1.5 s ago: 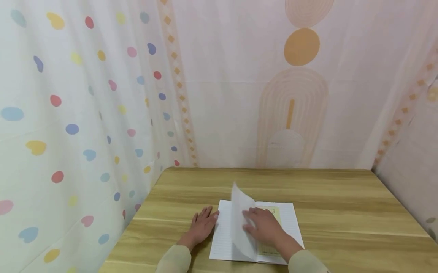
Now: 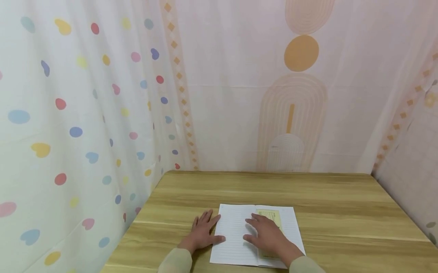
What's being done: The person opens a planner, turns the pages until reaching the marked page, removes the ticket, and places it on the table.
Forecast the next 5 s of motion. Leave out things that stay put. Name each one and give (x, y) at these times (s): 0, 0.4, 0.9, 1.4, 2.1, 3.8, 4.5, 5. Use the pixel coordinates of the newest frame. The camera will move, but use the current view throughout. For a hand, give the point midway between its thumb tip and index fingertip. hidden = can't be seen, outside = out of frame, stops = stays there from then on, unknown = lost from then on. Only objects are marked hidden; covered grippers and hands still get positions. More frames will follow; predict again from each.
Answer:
yellow paper ticket: (273, 223) (273, 223) (271, 235) (273, 236) (281, 222) (327, 230) (330, 228) (330, 228)
right hand: (235, 227) (253, 213) (265, 213) (265, 215) (274, 205) (320, 205) (278, 216) (278, 226)

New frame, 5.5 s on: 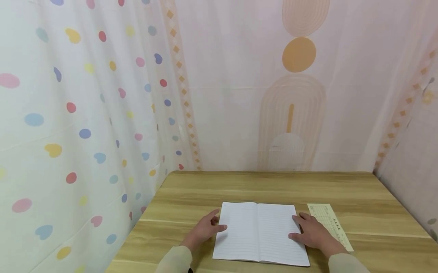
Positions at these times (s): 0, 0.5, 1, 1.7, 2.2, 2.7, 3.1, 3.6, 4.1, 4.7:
light blue notebook with lined pages: (259, 233) (258, 233) (260, 231) (261, 232) (259, 231) (259, 230) (255, 230) (261, 230) (274, 229) hidden
left hand: (213, 216) (211, 213) (214, 211) (219, 209) (213, 204) (214, 200) (212, 197) (228, 193) (255, 215) unknown

